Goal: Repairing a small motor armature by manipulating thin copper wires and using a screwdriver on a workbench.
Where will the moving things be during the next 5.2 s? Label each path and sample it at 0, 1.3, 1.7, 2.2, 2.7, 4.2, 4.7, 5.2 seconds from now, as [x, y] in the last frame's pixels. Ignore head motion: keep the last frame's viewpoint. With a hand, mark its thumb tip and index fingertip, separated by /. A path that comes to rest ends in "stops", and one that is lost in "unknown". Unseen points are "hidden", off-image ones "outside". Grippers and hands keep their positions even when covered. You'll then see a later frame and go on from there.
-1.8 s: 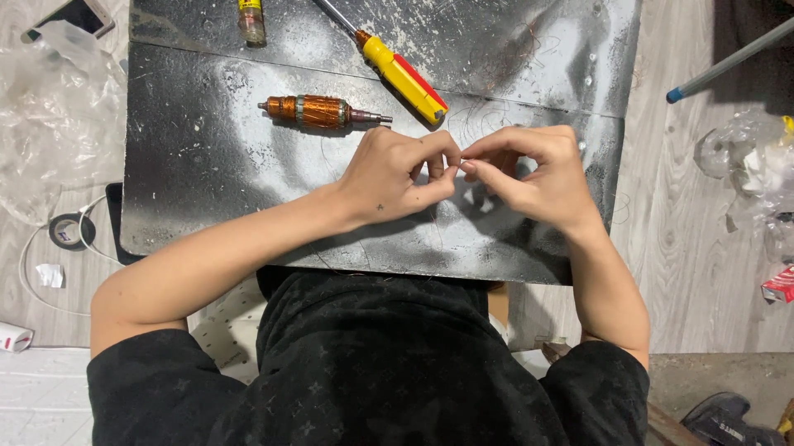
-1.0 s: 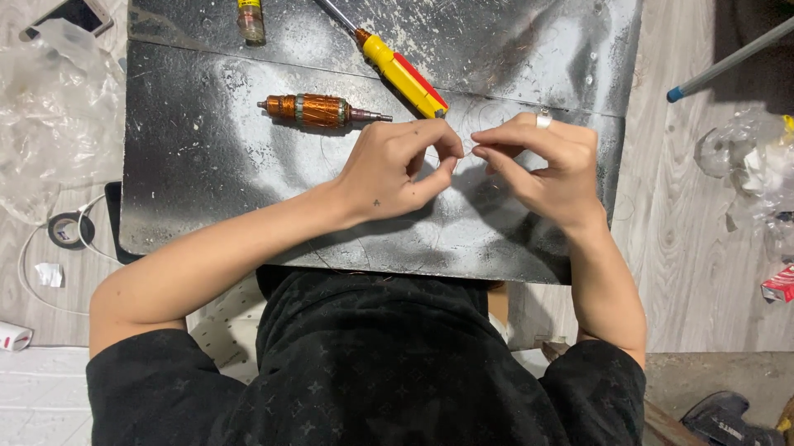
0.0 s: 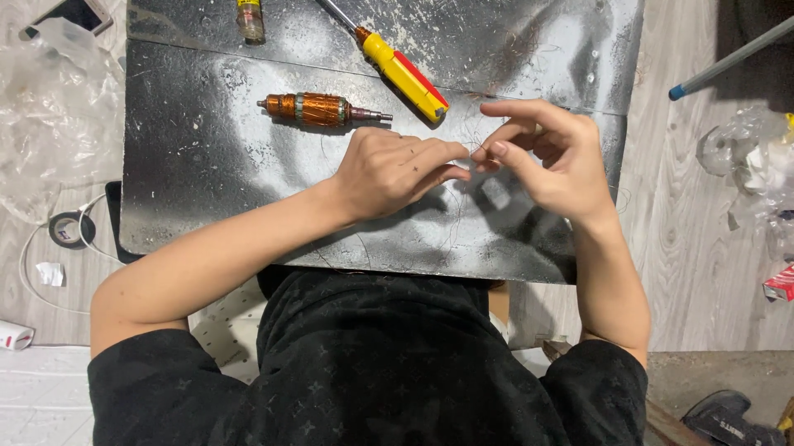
thin copper wire: [473, 159] [480, 152] [483, 147] [486, 132] [481, 141] [533, 102] hidden hidden
left hand: [466, 168]/[467, 153] [464, 159]/[470, 153] [469, 171]/[480, 150] [463, 161]/[475, 135] [453, 150]/[475, 132] [487, 108]/[487, 72] unknown
right hand: [489, 146]/[481, 111] [477, 157]/[483, 141] [476, 150]/[488, 123] [490, 174]/[491, 121] [479, 158]/[481, 165] [625, 93]/[629, 97] [733, 152]/[735, 156] [738, 195]/[739, 197]

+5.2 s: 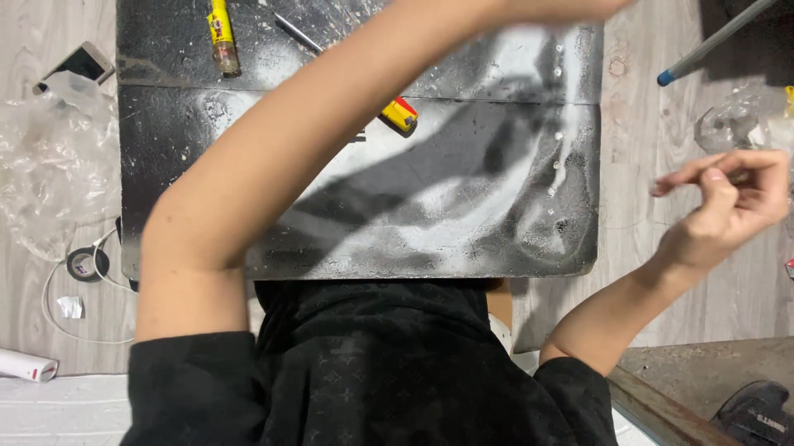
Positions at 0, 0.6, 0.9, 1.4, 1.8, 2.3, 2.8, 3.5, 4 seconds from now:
thin copper wire: hidden hidden hidden [438, 171] [436, 162] [417, 152] [411, 144] [406, 156] [410, 163]
left hand: [569, 51]/[565, 57] [371, 226]/[381, 220] [291, 276]/[291, 201] [387, 154]/[436, 115] [410, 188]/[406, 74] [403, 150]/[375, 66] [404, 148]/[368, 57] [405, 142]/[366, 64] [407, 159]/[398, 90]
right hand: [713, 172]/[713, 174] [757, 151]/[754, 150] [730, 146]/[729, 136] [478, 183]/[488, 189] [441, 172]/[468, 179] [425, 165]/[434, 155] [423, 144]/[422, 143] [415, 155]/[410, 154] [410, 153]/[411, 148]

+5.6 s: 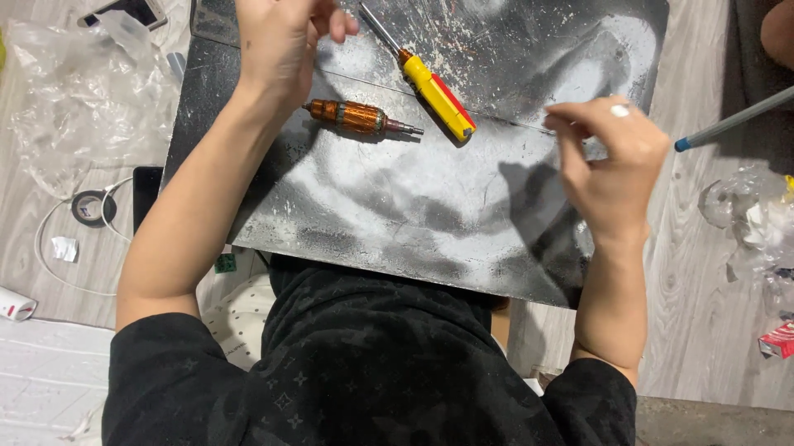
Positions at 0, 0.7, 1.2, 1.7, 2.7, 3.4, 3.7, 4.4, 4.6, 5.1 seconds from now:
thin copper wire: [459, 124] [452, 193] [464, 191] [475, 189] [456, 206] [452, 206] [454, 206] [458, 207] [462, 207] [465, 203]
right hand: [551, 108]/[548, 112] [643, 83]/[634, 84] [737, 71]/[733, 58] [579, 107]/[582, 103] [491, 160]/[499, 150] [503, 145]/[506, 146] [487, 159]/[493, 161] [492, 168]/[484, 173] [483, 178]/[484, 172] [479, 164]/[504, 165]

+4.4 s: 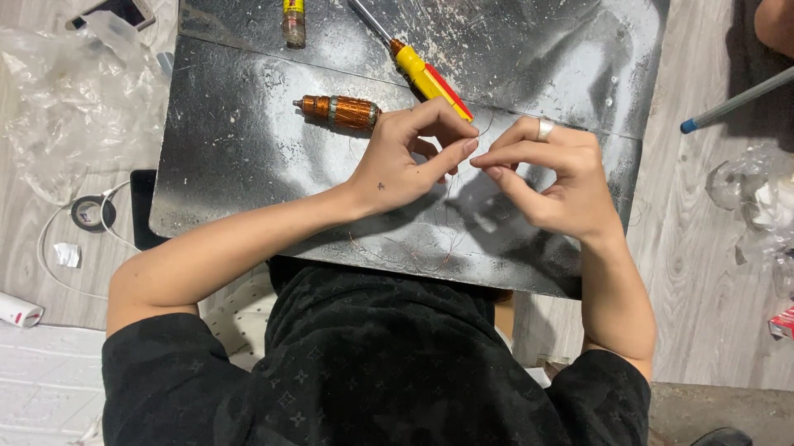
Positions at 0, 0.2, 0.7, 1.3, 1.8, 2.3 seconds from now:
thin copper wire: [453, 204] [457, 205] [459, 200] [463, 194] [469, 189] [481, 159]
left hand: [469, 140]/[476, 133] [474, 148]/[476, 144] [477, 151]/[473, 157] [477, 163]/[472, 167] [479, 186]/[478, 182] [450, 226]/[433, 222]
right hand: [487, 163]/[479, 169] [477, 174]/[478, 167] [474, 159]/[500, 159] [496, 151]/[495, 147] [484, 154]/[486, 148] [516, 112]/[518, 112]

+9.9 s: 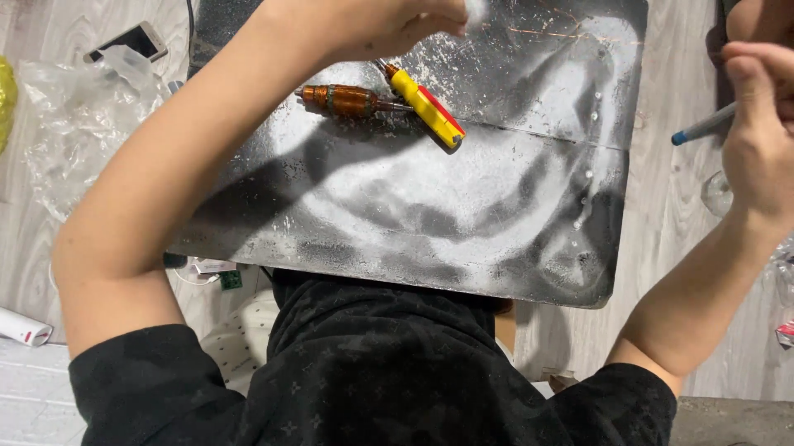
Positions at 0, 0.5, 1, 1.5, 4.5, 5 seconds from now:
thin copper wire: [558, 33] [566, 28] [591, 31] [583, 33] hidden hidden
left hand: [457, 22]/[446, 27] [408, 15]/[435, 33] [548, 47]/[530, 49] [541, 83]/[543, 69] unknown
right hand: [744, 53]/[730, 48] [671, 25]/[676, 30] [634, 26]/[642, 38] [634, 11]/[632, 34] [523, 160]/[495, 160] [743, 101]/[707, 75]

